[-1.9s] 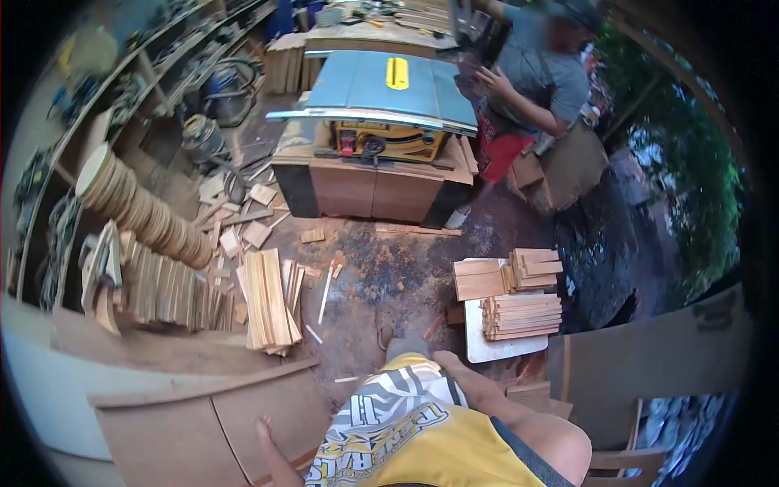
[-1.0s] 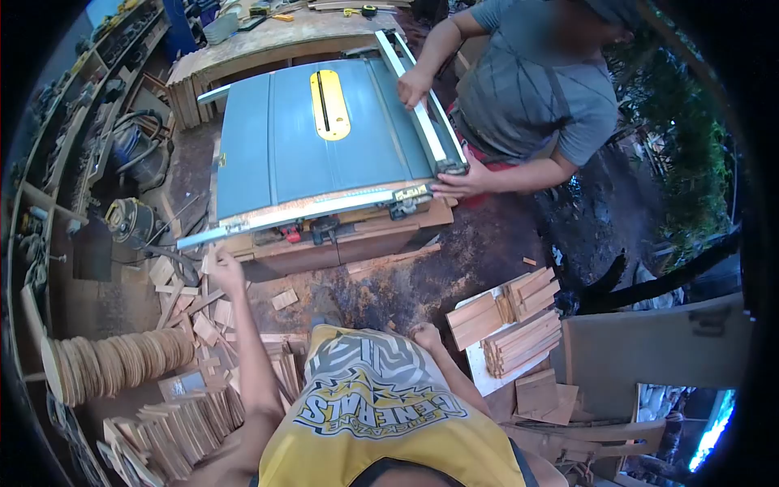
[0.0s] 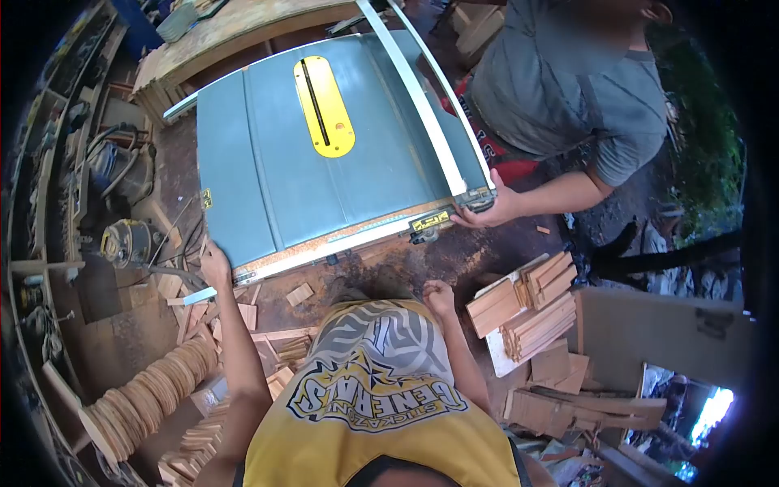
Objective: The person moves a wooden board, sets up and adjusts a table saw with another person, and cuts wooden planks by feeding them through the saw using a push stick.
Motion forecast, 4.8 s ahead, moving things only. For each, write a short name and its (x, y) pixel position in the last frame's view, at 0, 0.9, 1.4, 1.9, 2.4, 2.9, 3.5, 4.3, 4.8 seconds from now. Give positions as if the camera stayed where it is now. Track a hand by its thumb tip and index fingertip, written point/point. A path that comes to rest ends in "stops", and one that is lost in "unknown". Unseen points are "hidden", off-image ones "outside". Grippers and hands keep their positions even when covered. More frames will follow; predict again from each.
right hand: (432, 293)/(426, 284) (476, 168)/(456, 200) (475, 173)/(459, 190) (470, 179)/(475, 191) (467, 181)/(469, 199) (465, 198)/(466, 211) (478, 184)/(473, 189) (445, 327)/(446, 329) (450, 284)/(447, 282)

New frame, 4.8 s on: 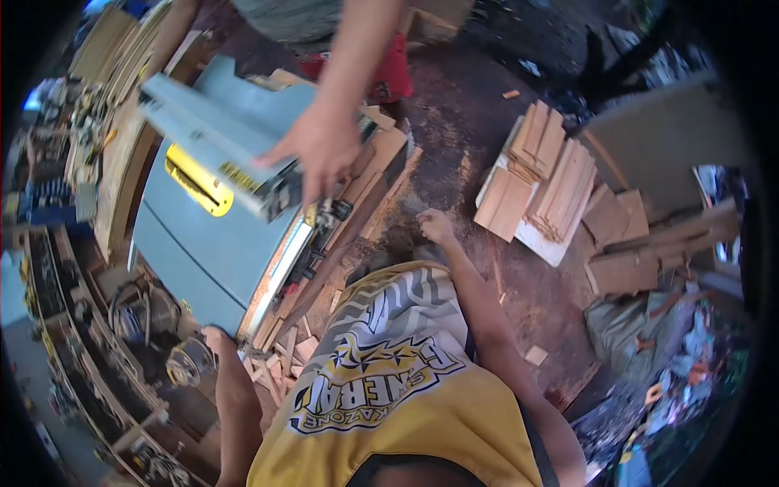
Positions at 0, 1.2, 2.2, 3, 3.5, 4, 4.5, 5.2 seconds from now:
short light wooden plank: hidden (554, 139) (548, 137) (552, 145) (553, 145) (552, 161) (359, 295) (214, 226)
left hand: (201, 329)/(215, 334) (263, 343)/(257, 345) (405, 400)/(402, 398) (418, 396)/(421, 398) (415, 404)/(412, 405) (400, 380)/(400, 380) (311, 342)/(311, 337) (271, 289)/(280, 273)
right hand: (424, 221)/(422, 220) (497, 315)/(496, 312) (533, 163)/(545, 164) (547, 172)/(553, 175) (544, 162)/(552, 169) (539, 200)/(537, 200) (414, 315)/(395, 282) (233, 258)/(226, 222)

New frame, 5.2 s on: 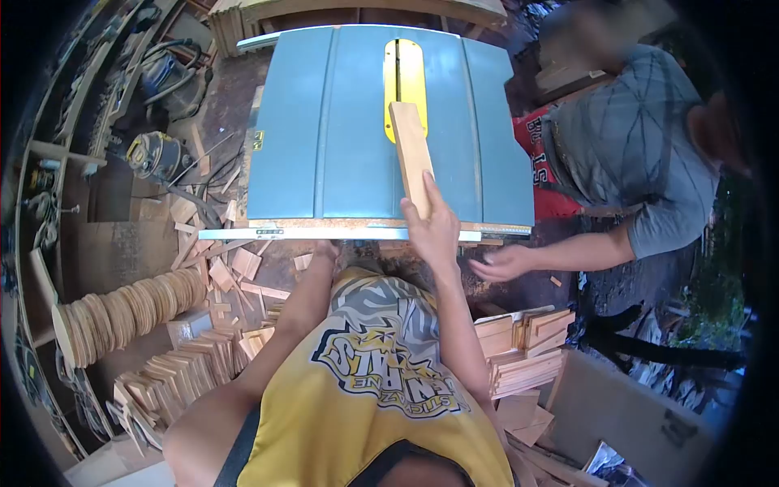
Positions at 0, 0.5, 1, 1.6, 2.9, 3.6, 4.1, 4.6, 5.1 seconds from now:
short light wooden plank: (414, 158) (373, 183) (385, 204) (390, 209) (415, 209) (361, 256) (507, 285) (547, 336) (553, 325)
right hand: (408, 203)/(432, 176) (386, 234)/(403, 195) (397, 254)/(414, 217) (403, 253)/(419, 219) (423, 250)/(443, 215) (399, 310)/(406, 261) (493, 319)/(499, 309) (518, 344)/(519, 355) (547, 342)/(547, 354)

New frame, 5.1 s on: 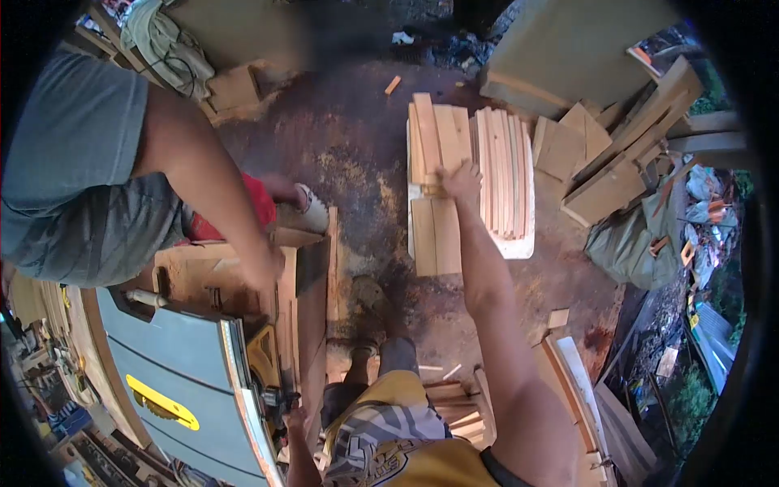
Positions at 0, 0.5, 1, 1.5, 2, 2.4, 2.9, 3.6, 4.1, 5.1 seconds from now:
silver table saw fence rail: (263, 444) (263, 444) (263, 444) (263, 444) (263, 444) (269, 444) (270, 435) (266, 421) stops
left hand: (291, 400)/(297, 401) (302, 397)/(307, 398) (301, 387)/(306, 391) (288, 392)/(298, 390) (316, 461)/(314, 457) outside outside outside/(282, 486) stops
right hand: (447, 169)/(470, 164) (409, 342)/(410, 330) (419, 363)/(419, 357) (417, 371)/(417, 367) (284, 412)/(282, 396) (267, 400)/(269, 390) (265, 395)/(267, 387) (262, 391)/(267, 384) (267, 379)/(271, 386) (265, 394)/(268, 384)

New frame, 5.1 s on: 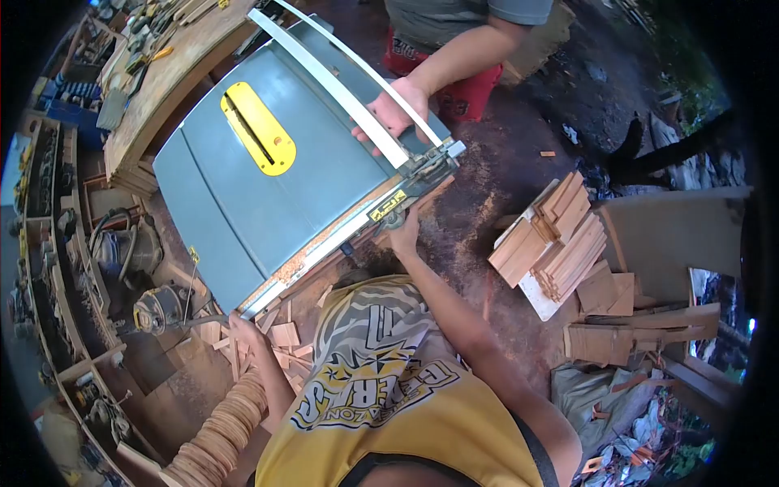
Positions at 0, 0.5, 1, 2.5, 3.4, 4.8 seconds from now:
silver table saw fence rail: (349, 228) (348, 232) (344, 233) (334, 243) (324, 250) (336, 245)
left hand: (230, 312)/(239, 308) (231, 311)/(239, 308) (229, 312)/(240, 310) (230, 311)/(239, 308) (335, 256)/(342, 244) (307, 284)/(311, 276)
right hand: (398, 208)/(402, 206) (400, 207)/(404, 205) (415, 203)/(395, 217) (409, 203)/(392, 210) (361, 229)/(368, 213) (380, 243)/(381, 245)

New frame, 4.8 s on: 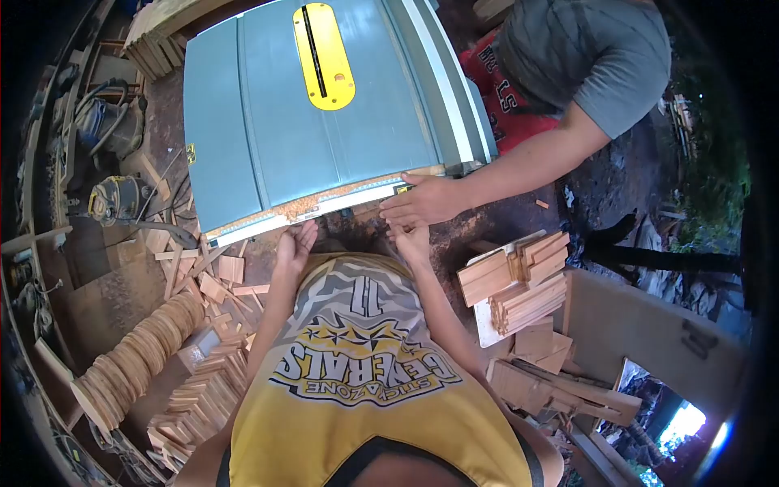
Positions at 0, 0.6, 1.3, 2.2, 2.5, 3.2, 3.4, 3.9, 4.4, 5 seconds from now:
silver table saw fence rail: (341, 203) (347, 201) (356, 197) (350, 205) stops
left hand: (297, 230)/(303, 223) (296, 214)/(317, 210) (311, 246)/(319, 243) (355, 213)/(349, 213) (345, 214)/(340, 212) (351, 210)/(347, 208) (349, 206)/(344, 204) (337, 213)/(333, 211) (334, 218)/(330, 217) (347, 215)/(337, 215)
right hand: (392, 221)/(392, 222) (396, 237)/(395, 234) (430, 196)/(413, 196) (435, 202)/(415, 208) (414, 237)/(405, 243) (423, 241)/(417, 245) (414, 240)/(410, 243) (406, 242)/(403, 244) (409, 244)/(407, 247) (409, 236)/(407, 237)

